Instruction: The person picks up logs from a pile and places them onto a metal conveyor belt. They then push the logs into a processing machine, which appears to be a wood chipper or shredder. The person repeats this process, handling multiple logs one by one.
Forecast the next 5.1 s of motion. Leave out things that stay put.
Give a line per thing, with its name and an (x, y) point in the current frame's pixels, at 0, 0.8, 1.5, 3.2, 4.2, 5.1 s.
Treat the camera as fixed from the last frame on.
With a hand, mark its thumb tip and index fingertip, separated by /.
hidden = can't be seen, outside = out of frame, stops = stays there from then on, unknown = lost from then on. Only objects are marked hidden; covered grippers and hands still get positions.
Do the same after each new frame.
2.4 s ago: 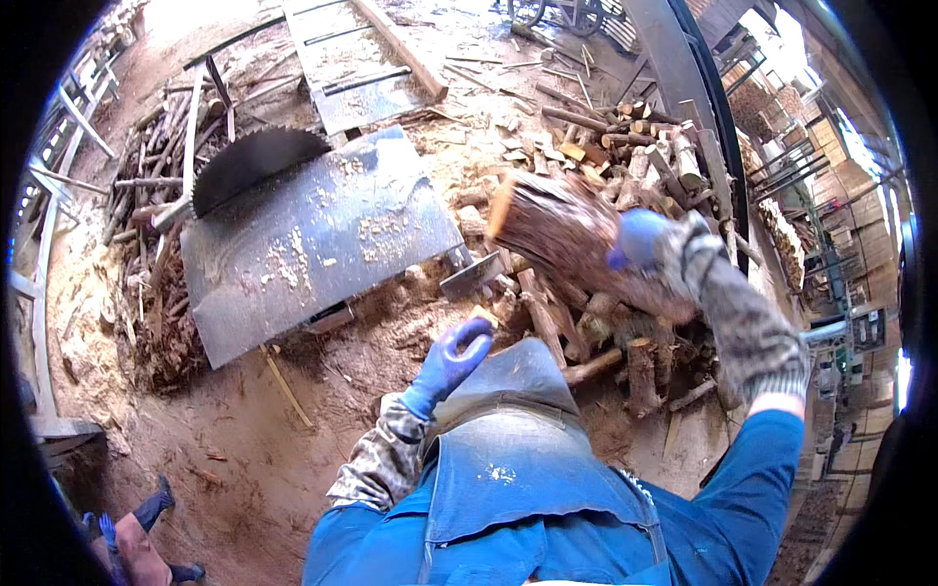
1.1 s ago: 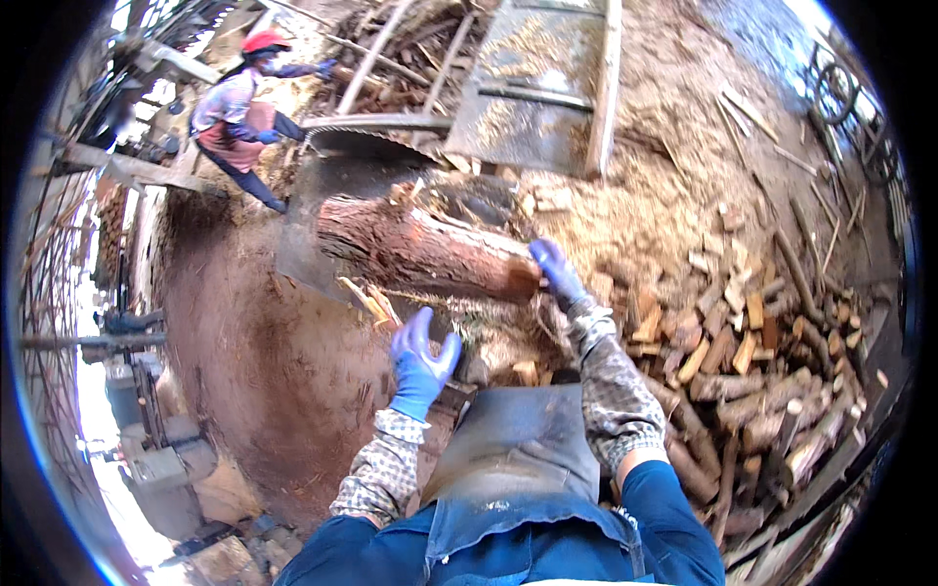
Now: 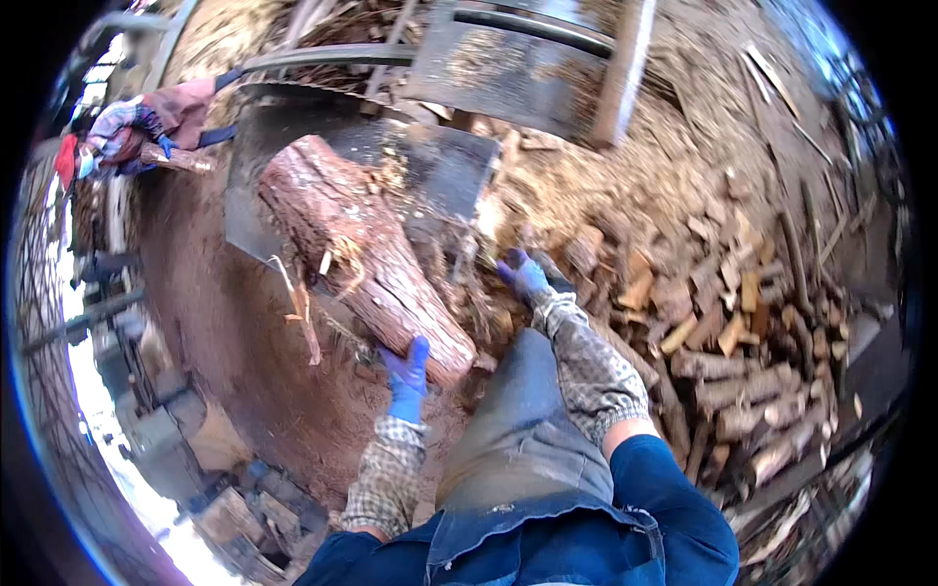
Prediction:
thick reddish log with leafy sprig: (363, 256) (373, 253) (392, 209) (395, 146) (446, 207) (406, 151)
left hand: (427, 342)/(384, 333) (444, 354)/(404, 336) (461, 244)/(460, 235) (439, 168)/(449, 164) (500, 257)/(497, 246) (482, 180)/(480, 171)
right hand: (496, 270)/(512, 254) (495, 279)/(503, 266) (530, 210)/(510, 190) (512, 162)/(497, 159) (558, 203)/(518, 266) (522, 176)/(512, 179)

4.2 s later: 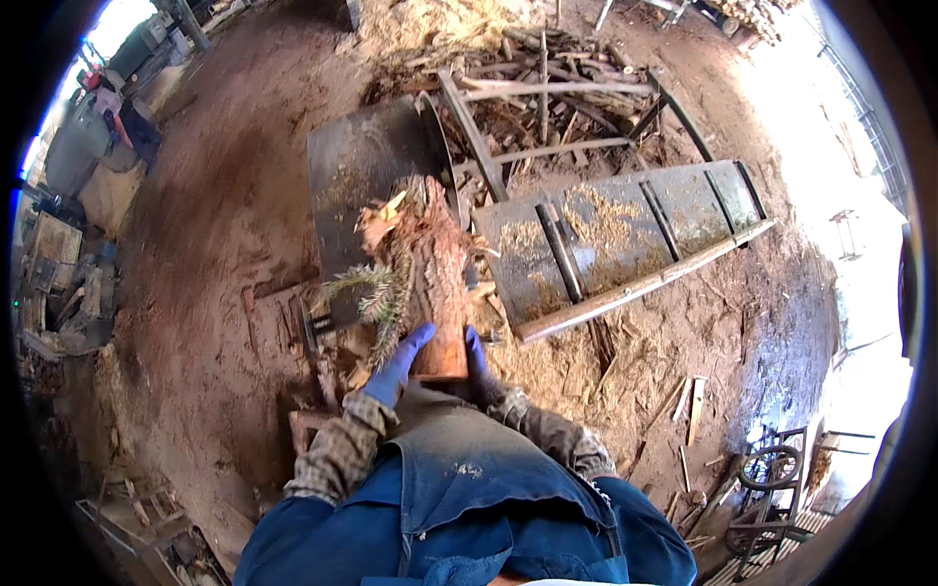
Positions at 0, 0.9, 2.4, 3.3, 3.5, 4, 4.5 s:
thick reddish log with leafy sprig: (431, 278) (441, 234) (429, 193) (444, 264) (446, 251) (439, 238) (444, 223)
left hand: (428, 321)/(427, 318) (456, 286)/(458, 281) (445, 239)/(449, 236) (451, 322)/(451, 318) (454, 308)/(443, 302) (431, 290)/(441, 295) (436, 277)/(448, 282)
right hand: (474, 327)/(429, 335) (472, 304)/(465, 301) (459, 251)/(459, 257) (487, 308)/(456, 318) (483, 300)/(457, 306) (478, 285)/(463, 287) (478, 267)/(460, 266)

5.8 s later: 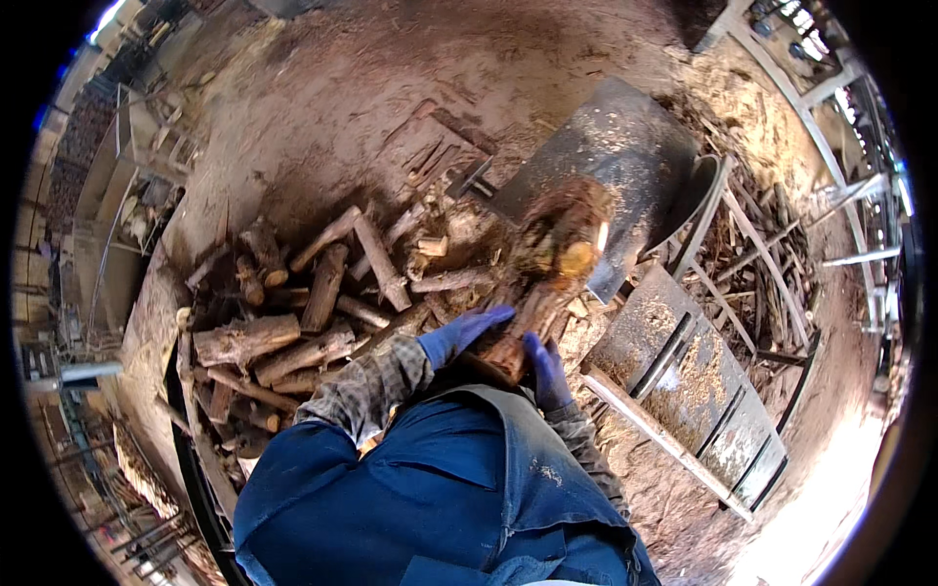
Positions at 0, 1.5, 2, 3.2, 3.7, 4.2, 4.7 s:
thick reddish log with leafy sprig: (545, 278) (525, 207) (508, 113) outside outside outside hidden
left hand: (500, 330)/(512, 310) (457, 111)/(456, 120) (482, 66)/(486, 81) outside outside outside outside
right hand: (538, 337)/(527, 330) (634, 216)/(627, 222) (544, 85)/(530, 93) outside outside outside (323, 19)/(325, 28)

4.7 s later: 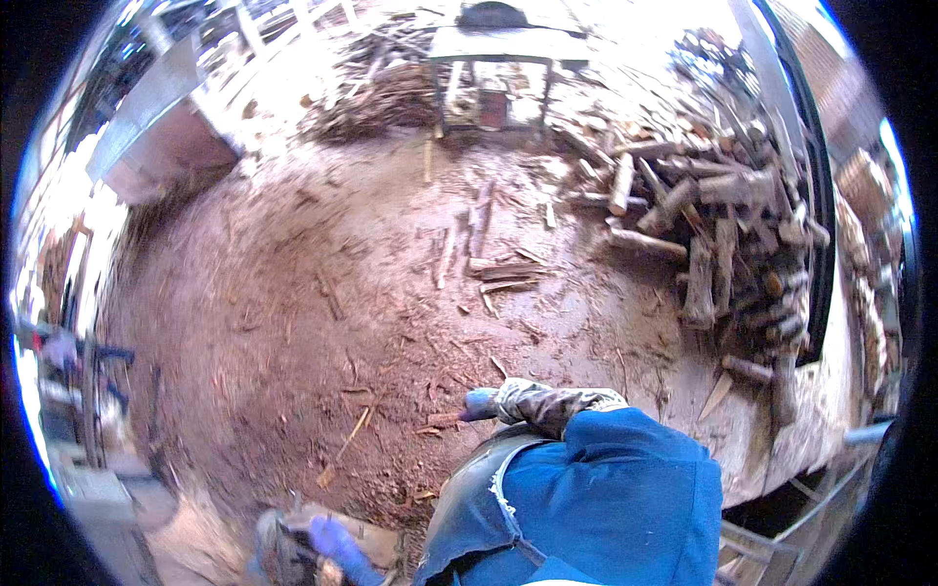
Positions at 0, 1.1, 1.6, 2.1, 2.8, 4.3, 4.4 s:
brown log with flaky bark and branch stubs: (668, 205) (668, 205) (668, 205) (655, 209) (679, 201) (550, 33) (553, 33)
left hand: (338, 508)/(324, 502) (567, 170)/(563, 172) (642, 220)/(636, 214) (644, 196)/(645, 195) (706, 180)/(691, 174) (550, 28)/(559, 32) (552, 27)/(559, 31)
right hand: (460, 419)/(471, 411) (648, 283)/(645, 295) (660, 235)/(664, 241) (670, 234)/(673, 239) (676, 241)/(669, 244) (591, 31)/(580, 40) (595, 29)/(583, 38)

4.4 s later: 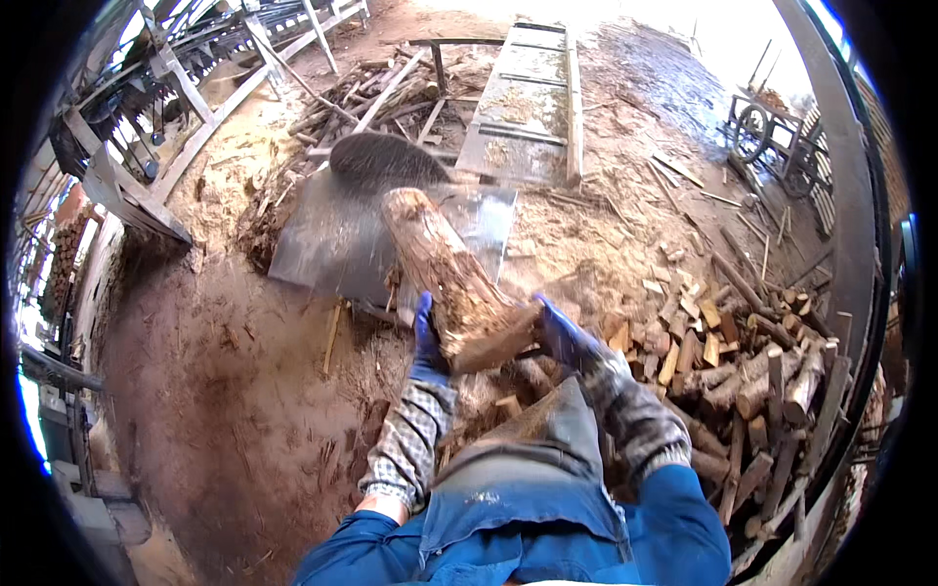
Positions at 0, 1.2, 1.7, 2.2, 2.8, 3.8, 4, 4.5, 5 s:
brown log with flaky bark and branch stubs: (451, 275) (456, 201) (419, 195) (476, 215) (468, 198) (426, 194) (439, 197) (417, 208) (468, 226)
left hand: (423, 298)/(455, 289) (484, 192)/(473, 221) (436, 193)/(435, 214) (498, 229)/(518, 222) (495, 182)/(511, 225) (438, 197)/(458, 220) (422, 215)/(449, 208) (405, 247)/(409, 235) (402, 244)/(409, 238)
right hand: (538, 301)/(508, 308) (551, 192)/(536, 213) (519, 175)/(526, 206) (554, 212)/(558, 230) (542, 187)/(529, 202) (490, 166)/(481, 186) (508, 182)/(502, 201) (541, 222)/(513, 179) (501, 193)/(488, 228)

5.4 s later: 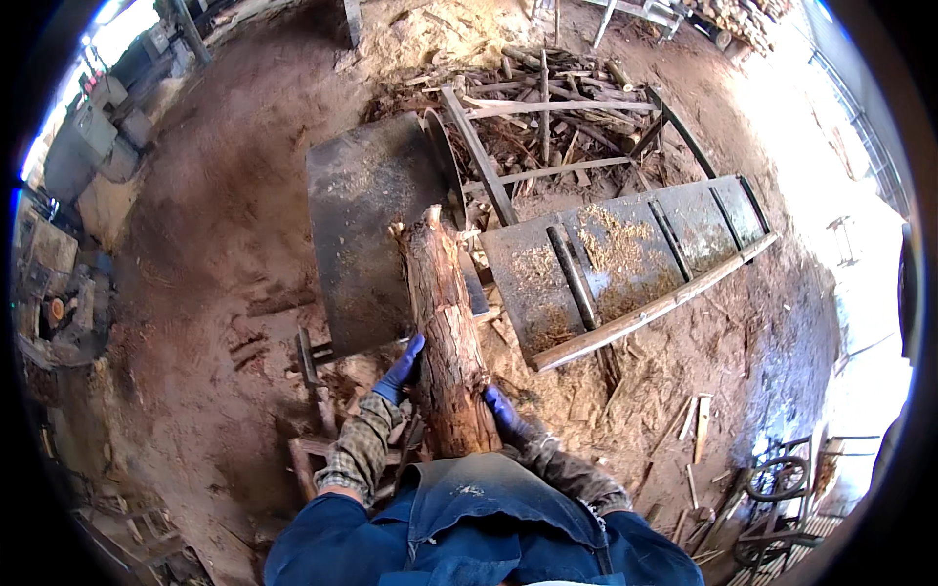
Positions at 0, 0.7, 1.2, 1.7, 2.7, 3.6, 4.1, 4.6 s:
brown log with flaky bark and branch stubs: (447, 334) (457, 303) (443, 303) (456, 332) (440, 316) (451, 280) (338, 319) (408, 300)
left hand: (417, 333)/(431, 331) (441, 299)/(441, 295) (425, 295)/(409, 287) (428, 345)/(437, 346) (430, 358)/(426, 357) (424, 318)/(451, 329) (314, 313)/(356, 312) (363, 294)/(405, 286)
right hand: (484, 389)/(472, 381) (502, 355)/(483, 352) (473, 349)/(451, 348) (498, 395)/(474, 392) (474, 386)/(466, 371) (492, 331)/(472, 324) (420, 398)/(419, 340) (429, 299)/(440, 274)

